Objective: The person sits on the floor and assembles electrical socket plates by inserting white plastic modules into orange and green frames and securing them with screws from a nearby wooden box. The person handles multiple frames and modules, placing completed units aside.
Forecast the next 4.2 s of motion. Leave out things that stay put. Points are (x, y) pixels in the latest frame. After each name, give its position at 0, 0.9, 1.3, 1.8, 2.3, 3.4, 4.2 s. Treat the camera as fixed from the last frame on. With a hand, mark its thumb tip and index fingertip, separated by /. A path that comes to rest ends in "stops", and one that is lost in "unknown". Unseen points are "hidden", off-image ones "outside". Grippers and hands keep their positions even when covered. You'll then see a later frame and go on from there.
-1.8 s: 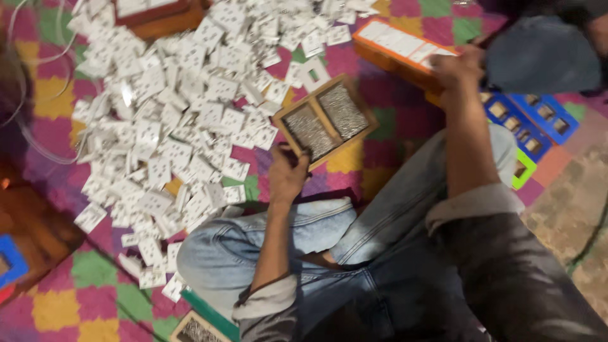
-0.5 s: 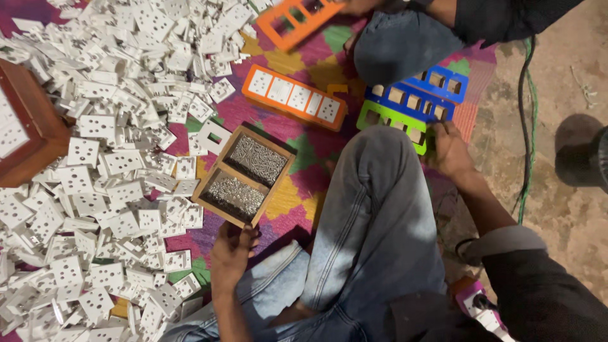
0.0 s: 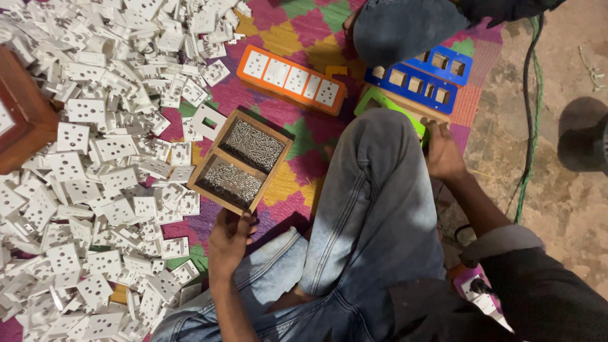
green faceplate frame: (391, 110) (398, 118) (352, 164) (255, 261) (204, 291) (216, 290) (247, 213)
orange-brown wooden switchboard base: (389, 116) (398, 123) (470, 113) (226, 301) outside outside (210, 229)
left hand: (246, 216)/(243, 211) (249, 219)/(238, 213) (238, 209)/(208, 198) (217, 264)/(235, 206) (164, 286)/(185, 241) (175, 271)/(201, 237) (218, 261)/(186, 233)
right hand: (410, 149)/(426, 120) (412, 159)/(429, 129) (487, 155)/(482, 142) (316, 293)/(297, 258) (473, 298)/(446, 275) (467, 272)/(452, 252) (274, 122)/(274, 121)

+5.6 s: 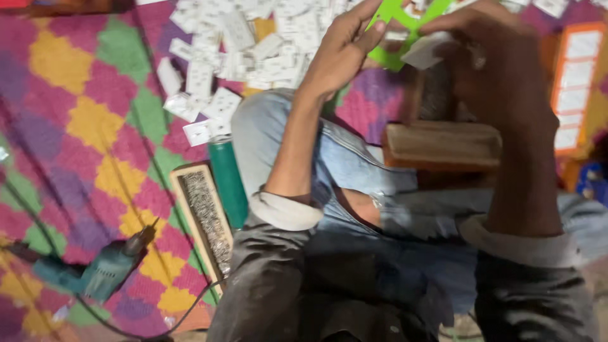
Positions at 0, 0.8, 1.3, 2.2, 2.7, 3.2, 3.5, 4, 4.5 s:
green faceplate frame: (409, 21) (397, 36) (416, 50) (447, 45) (454, 57) (446, 68) (446, 68) (469, 80) (468, 76)
orange-brown wooden switchboard base: (443, 149) (458, 158) (603, 284) hidden hidden hidden hidden hidden hidden
white five-pin socket module: (427, 50) (392, 51) (410, 60) (424, 75) (432, 81) (431, 86) (431, 86) (441, 101) (435, 102)
left hand: (379, 27)/outside (385, 39)/(391, 15) (403, 48)/(408, 21) (407, 68)/(421, 39) (415, 68)/(436, 48) (417, 73)/(438, 52) (419, 74)/(437, 54) (433, 90)/(452, 74) (425, 98)/(442, 82)
right hand: (447, 54)/(429, 37) (463, 181)/(459, 166) (594, 308)/(603, 296) (465, 110)/(468, 106) (469, 109)/(468, 106) (454, 114)/(456, 109) (472, 107)/(474, 104) (454, 105)/(461, 103) (441, 104)/(450, 98)

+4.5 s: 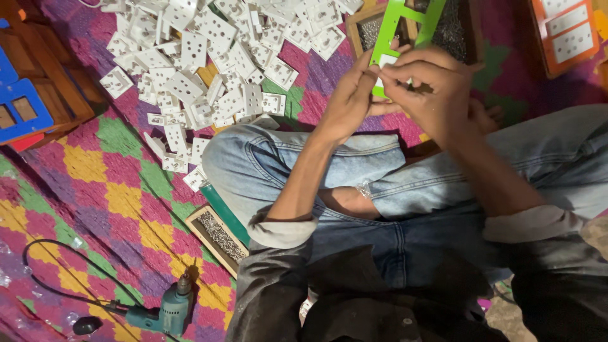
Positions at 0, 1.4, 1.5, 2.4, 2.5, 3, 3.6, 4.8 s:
green faceplate frame: (410, 28) (362, 27) (366, 28) (280, 94) (293, 95) (272, 101) (265, 102) (405, 7)
white five-pin socket module: (388, 69) (350, 61) (350, 64) (344, 108) (351, 107) (341, 104) (335, 109) (400, 62)
left hand: (373, 71)/(388, 45) (326, 59)/(328, 23) (328, 60)/(330, 25) (331, 98)/(349, 70) (355, 100)/(351, 66) (314, 80)/(343, 82) (320, 97)/(344, 74) (386, 42)/(404, 13)
right hand: (383, 74)/(387, 66) (382, 90)/(389, 83) (381, 92)/(389, 86) (369, 95)/(377, 83) (366, 92)/(376, 84) (356, 100)/(356, 86) (351, 110)/(360, 91) (394, 85)/(391, 56)

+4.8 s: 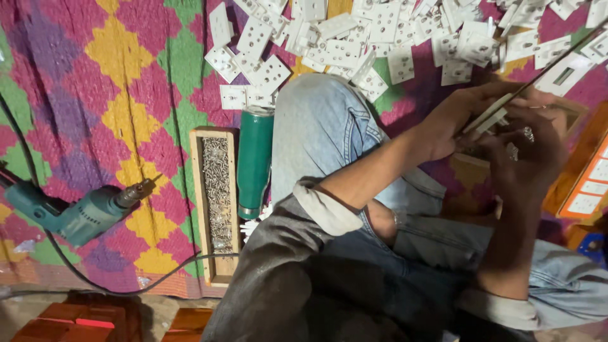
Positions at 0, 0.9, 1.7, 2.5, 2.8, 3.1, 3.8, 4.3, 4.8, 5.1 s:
green faceplate frame: (532, 84) outside outside (496, 73) (501, 63) (482, 56) (488, 84) (491, 102) (494, 68) (483, 68)
white five-pin socket module: (491, 121) (443, 60) (450, 74) (451, 130) (455, 131) (447, 127) (457, 142) (460, 151) (439, 146) (438, 143)
narrow white switch module: hidden hidden outside (503, 77) (470, 104) (458, 100) (471, 114) (466, 125) (467, 118) hidden
left hand: (498, 99)/(522, 87) (435, 29)/(449, 28) (441, 66)/(440, 21) (447, 113)/(462, 77) (452, 114)/(471, 97) (439, 105)/(457, 90) (454, 118)/(476, 101) (454, 128)/(480, 111) (446, 115)/(464, 95) (453, 104)/(460, 95)
right hand: (482, 135)/(503, 112) outside outside (496, 120)/(496, 96) (553, 102)/(574, 108) (477, 142)/(484, 138) (490, 131)/(504, 122) (490, 131)/(504, 120) (488, 141)/(500, 112) (489, 141)/(514, 108)

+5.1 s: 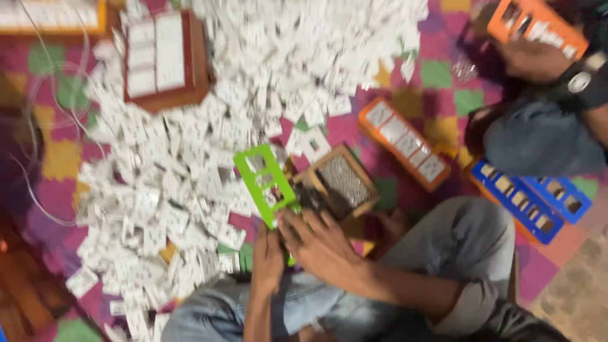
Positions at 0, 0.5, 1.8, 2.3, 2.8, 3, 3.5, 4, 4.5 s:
green faceplate frame: (269, 193) (281, 196) (287, 204) (286, 204) (287, 199) (287, 202) (272, 207) (259, 195) (262, 201)
white five-pin socket module: (296, 254) (302, 243) (301, 249) (300, 252) (300, 247) (300, 250) (290, 251) (277, 240) (276, 242)
narrow white switch module: hidden hidden hidden (297, 226) (298, 223) (299, 227) (284, 231) (268, 220) (269, 224)
left hand: (273, 229)/(278, 214) (278, 229)/(289, 216) (282, 236)/(290, 224) (282, 232)/(294, 229) (283, 227)/(293, 229) (285, 229)/(294, 228) (273, 235)/(278, 226) (258, 229)/(257, 210) (260, 222)/(273, 201)
right hand: (297, 245)/(286, 217) (293, 235)/(286, 230) (291, 240)/(284, 232) (294, 244)/(288, 235) (295, 237)/(286, 227) (295, 238)/(288, 230) (319, 222)/(312, 214) (308, 218)/(309, 215) (287, 223)/(285, 223)

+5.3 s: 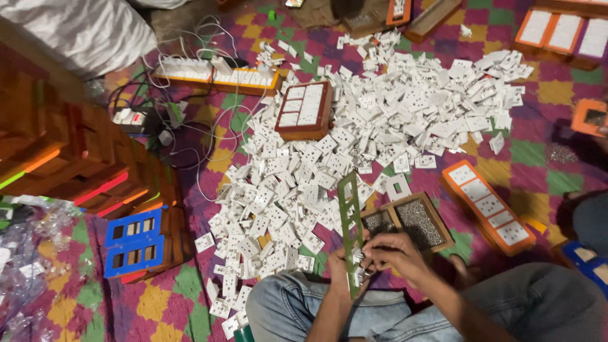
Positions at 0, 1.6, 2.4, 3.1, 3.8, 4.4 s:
green faceplate frame: (352, 234) (357, 229) (359, 209) (377, 216) (373, 228) (373, 227)
white five-pin socket module: (358, 276) (366, 272) (382, 249) (391, 265) (392, 268) (389, 272)
narrow white switch module: (357, 256) (361, 254) (377, 233) (388, 245) (385, 251) (384, 255)
narrow white switch module: hidden hidden hidden (382, 228) (382, 239) (379, 244)
left hand: (351, 243)/(365, 235) (353, 236)/(367, 237) (368, 227)/(362, 215) (384, 246)/(374, 219) (371, 242)/(377, 230) (374, 249)/(378, 235)
right hand: (371, 255)/(365, 254) (396, 213)/(398, 208) (417, 131)/(415, 130) (395, 238)/(394, 226) (426, 246)/(429, 237) (431, 247)/(433, 241)

